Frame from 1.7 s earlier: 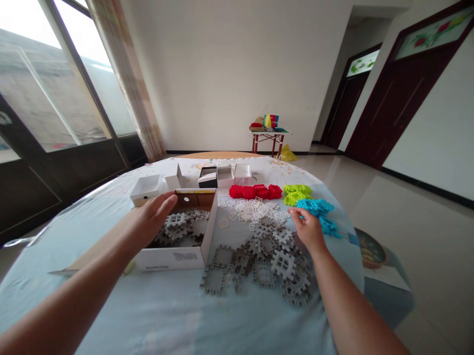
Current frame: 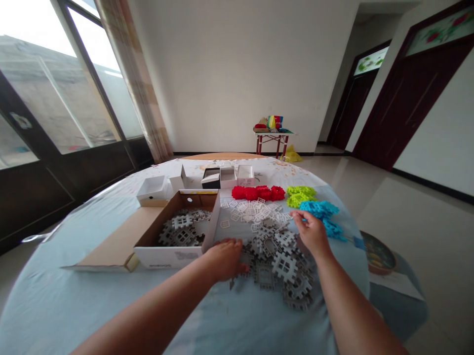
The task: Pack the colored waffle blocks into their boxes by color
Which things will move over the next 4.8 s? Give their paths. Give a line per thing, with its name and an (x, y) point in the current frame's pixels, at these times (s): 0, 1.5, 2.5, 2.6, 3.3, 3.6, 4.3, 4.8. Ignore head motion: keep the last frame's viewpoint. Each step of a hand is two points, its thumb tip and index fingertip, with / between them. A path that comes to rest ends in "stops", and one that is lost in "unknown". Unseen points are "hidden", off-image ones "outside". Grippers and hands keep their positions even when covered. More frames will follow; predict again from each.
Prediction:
handful of gray waffle blocks: (241, 262) (188, 193) (194, 213) (194, 213) hidden hidden hidden hidden
handful of gray waffle blocks: (263, 246) (263, 246) (269, 252) (268, 253) (255, 249) (223, 227) (193, 215) hidden
left hand: (246, 269)/(245, 244) (192, 196)/(188, 191) (261, 273)/(275, 244) (260, 271)/(275, 244) (246, 254)/(254, 251) (227, 230)/(225, 229) (232, 227)/(234, 219) (258, 249)/(253, 237)

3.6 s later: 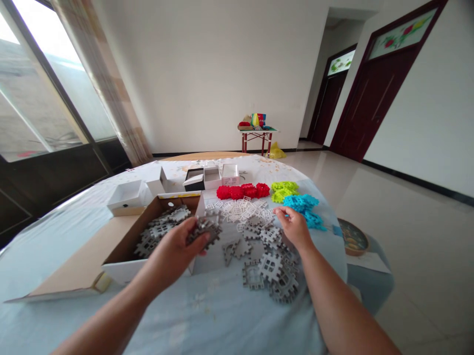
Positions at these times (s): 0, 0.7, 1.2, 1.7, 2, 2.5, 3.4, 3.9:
handful of gray waffle blocks: (204, 232) (170, 222) hidden hidden hidden hidden hidden hidden
handful of gray waffle blocks: (273, 268) (273, 268) (273, 268) (273, 268) (276, 269) (283, 272) (276, 261) (164, 204)
left hand: (210, 234)/(207, 233) (214, 232)/(216, 222) (244, 249)/(240, 238) (259, 253)/(243, 257) (285, 278)/(273, 261) (295, 296)/(281, 255) (283, 285)/(278, 254) (177, 205)/(166, 190)

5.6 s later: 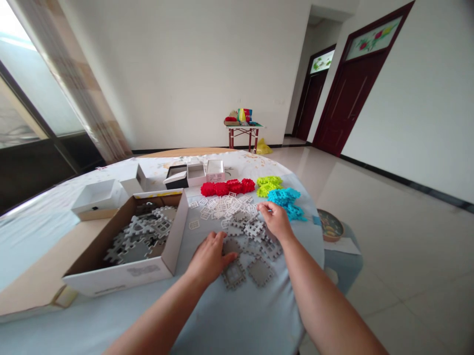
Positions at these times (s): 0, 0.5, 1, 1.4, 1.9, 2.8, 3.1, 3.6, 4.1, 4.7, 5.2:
handful of gray waffle blocks: (231, 252) (219, 237) (235, 263) (258, 266) (265, 270) (144, 213) (150, 221) hidden hidden hidden hidden
handful of gray waffle blocks: (254, 230) (254, 230) (254, 230) (254, 230) (254, 230) (254, 230) (254, 230) (259, 232) (245, 234) (232, 235) (127, 193)
left hand: (234, 254)/(229, 239) (226, 233)/(218, 245) (240, 273)/(233, 258) (264, 277)/(258, 264) (272, 286)/(268, 263) (159, 210)/(153, 201) (246, 226)/(245, 214) (274, 243)/(268, 225) (252, 251)/(257, 233) (240, 244)/(235, 225) (147, 198)/(130, 180)

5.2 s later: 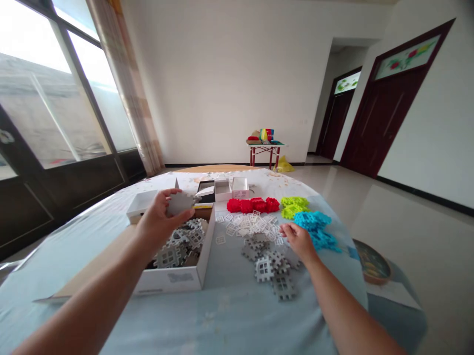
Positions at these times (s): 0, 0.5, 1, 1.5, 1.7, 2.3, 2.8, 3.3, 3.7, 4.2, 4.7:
handful of gray waffle blocks: (180, 204) (188, 230) hidden hidden hidden hidden hidden hidden hidden hidden hidden
handful of gray waffle blocks: (256, 246) (256, 246) (263, 246) (260, 246) (255, 243) (205, 195) (191, 223) hidden hidden hidden hidden
handful of gray waffle blocks: (274, 273) (274, 273) (274, 273) (274, 273) (274, 273) (274, 273) (274, 273) (279, 272) (279, 272) (285, 269) (279, 274)
left hand: (195, 210)/(182, 193) (202, 205)/(200, 200) (251, 261)/(266, 237) (252, 257)/(261, 240) (245, 248)/(255, 238) (197, 205)/(204, 192) (235, 231)/(238, 218) (278, 267)/(264, 251) (282, 274)/(268, 255) (306, 291)/(278, 246) (278, 286)/(280, 263)

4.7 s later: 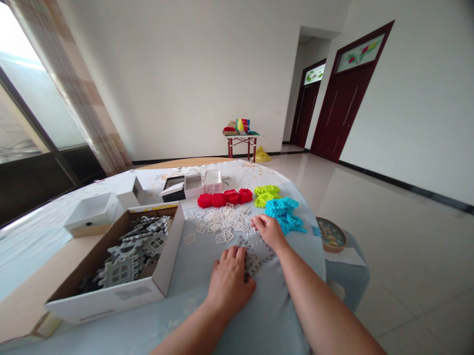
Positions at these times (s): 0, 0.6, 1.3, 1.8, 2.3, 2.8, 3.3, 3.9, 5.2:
handful of gray waffle blocks: (249, 266) (239, 272) (137, 215) (143, 233) hidden hidden hidden hidden hidden
handful of gray waffle blocks: hidden (256, 251) (256, 251) (256, 251) (256, 251) (257, 255) (236, 243) (236, 255) (138, 233)
left hand: (246, 279)/(249, 255) (235, 291)/(239, 261) (141, 220)/(138, 210) (157, 215)/(149, 205) (257, 256)/(257, 241) (262, 267)/(255, 240) (239, 253)/(236, 233) (242, 269)/(234, 244) (149, 217)/(136, 198)

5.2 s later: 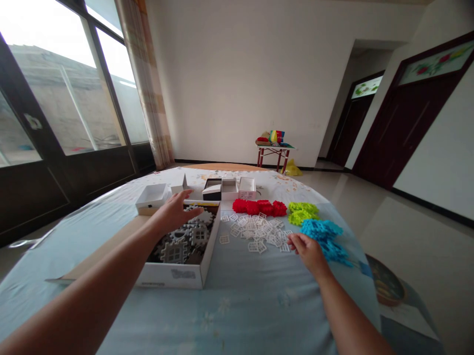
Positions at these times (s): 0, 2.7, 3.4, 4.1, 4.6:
shoebox with yellow hinged lid: (178, 249) (170, 239) (170, 240) stops
left hand: (202, 209)/(192, 191) (148, 223)/(157, 224) (148, 223)/(154, 228) (150, 225)/(156, 233) (155, 234)/(159, 242)
right hand: (291, 234)/(287, 238) (245, 240)/(244, 248) (209, 241)/(209, 229) (196, 257)/(199, 234) (198, 267)/(199, 245)

